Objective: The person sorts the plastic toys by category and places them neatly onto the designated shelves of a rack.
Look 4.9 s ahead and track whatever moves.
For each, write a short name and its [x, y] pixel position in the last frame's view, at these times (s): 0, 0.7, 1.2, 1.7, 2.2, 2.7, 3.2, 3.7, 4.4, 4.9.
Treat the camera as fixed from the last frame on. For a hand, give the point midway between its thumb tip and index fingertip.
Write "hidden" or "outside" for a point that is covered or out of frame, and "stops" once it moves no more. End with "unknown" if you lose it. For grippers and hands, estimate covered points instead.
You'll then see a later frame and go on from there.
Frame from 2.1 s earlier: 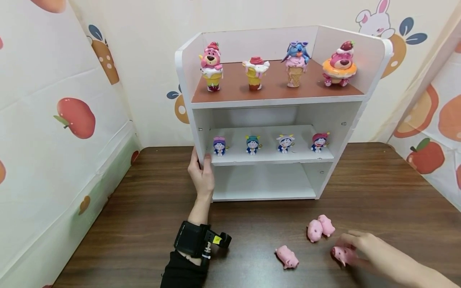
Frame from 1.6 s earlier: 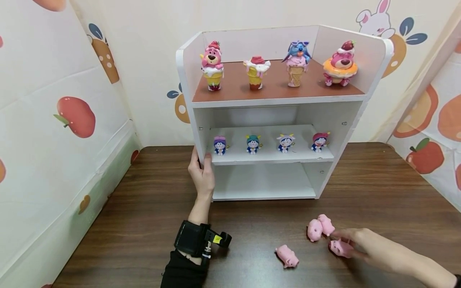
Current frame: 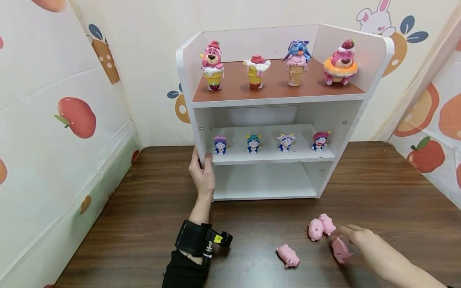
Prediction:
pink toy pig: [340, 250] [339, 250] [326, 228] [316, 203] [307, 191] [302, 185] stops
right hand: [340, 252] [340, 252] [327, 232] [319, 208] [308, 197] [305, 190] [304, 187] [304, 190] [310, 228] [316, 235]

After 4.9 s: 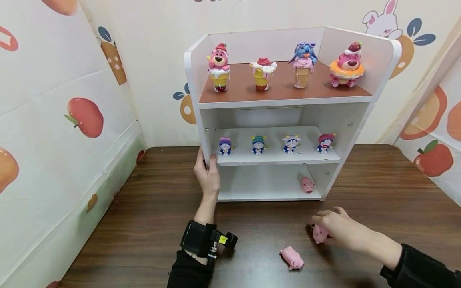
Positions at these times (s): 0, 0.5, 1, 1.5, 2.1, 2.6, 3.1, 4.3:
pink toy pig: [320, 234] [314, 228] [308, 228] [307, 230] [306, 233] [304, 235] [307, 236] [299, 221]
right hand: [320, 237] [314, 233] [308, 225] [305, 231] [306, 229] [302, 237] [309, 241] [297, 224]

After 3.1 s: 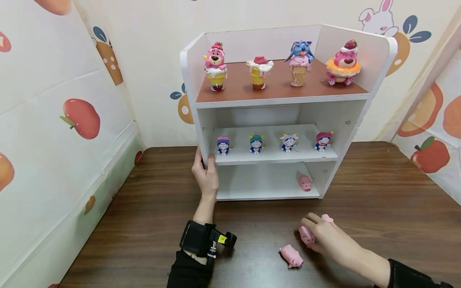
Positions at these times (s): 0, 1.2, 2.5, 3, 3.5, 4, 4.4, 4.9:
pink toy pig: [306, 234] [298, 220] [283, 182] stops
right hand: [308, 240] [296, 223] [283, 183] [283, 183] [291, 187] [311, 204] [320, 215] [316, 216]

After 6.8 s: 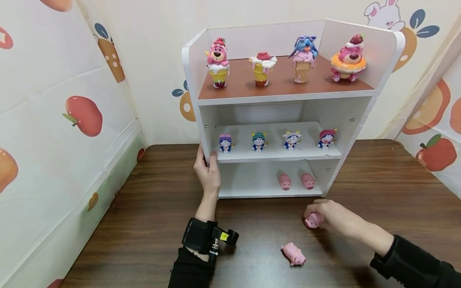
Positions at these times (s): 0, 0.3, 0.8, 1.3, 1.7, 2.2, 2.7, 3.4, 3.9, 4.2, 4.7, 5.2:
pink toy pig: [314, 220] [314, 221] [314, 221] [311, 219] [310, 219] [307, 219] [284, 207] [260, 188] [258, 181] stops
right hand: [314, 224] [311, 221] [315, 223] [311, 222] [310, 221] [306, 222] [282, 211] [258, 191] [255, 184] [255, 184] [256, 184] [263, 198]

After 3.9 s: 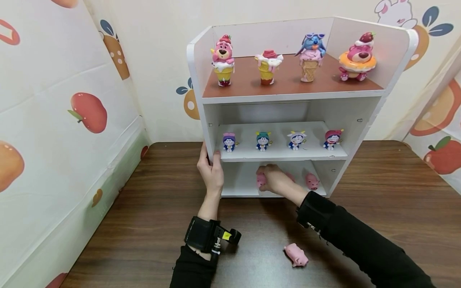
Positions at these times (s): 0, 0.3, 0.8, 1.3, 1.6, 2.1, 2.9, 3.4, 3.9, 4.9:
pink toy pig: [296, 255] [296, 255] [296, 255] [296, 255] [296, 255] [296, 255] [291, 253] [286, 231] [288, 226] [291, 227]
right hand: [259, 183] [259, 184] [259, 183] [267, 198] [275, 218] [288, 245] [291, 258] [286, 234] [287, 228] [290, 231]

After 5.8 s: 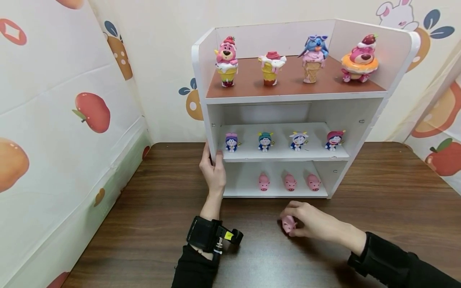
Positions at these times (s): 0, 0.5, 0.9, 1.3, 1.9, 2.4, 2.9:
pink toy pig: [288, 224] [266, 212] [248, 202] [240, 191] [234, 184] stops
right hand: [285, 228] [263, 216] [244, 205] [236, 194] [230, 187] [231, 187] [229, 183]

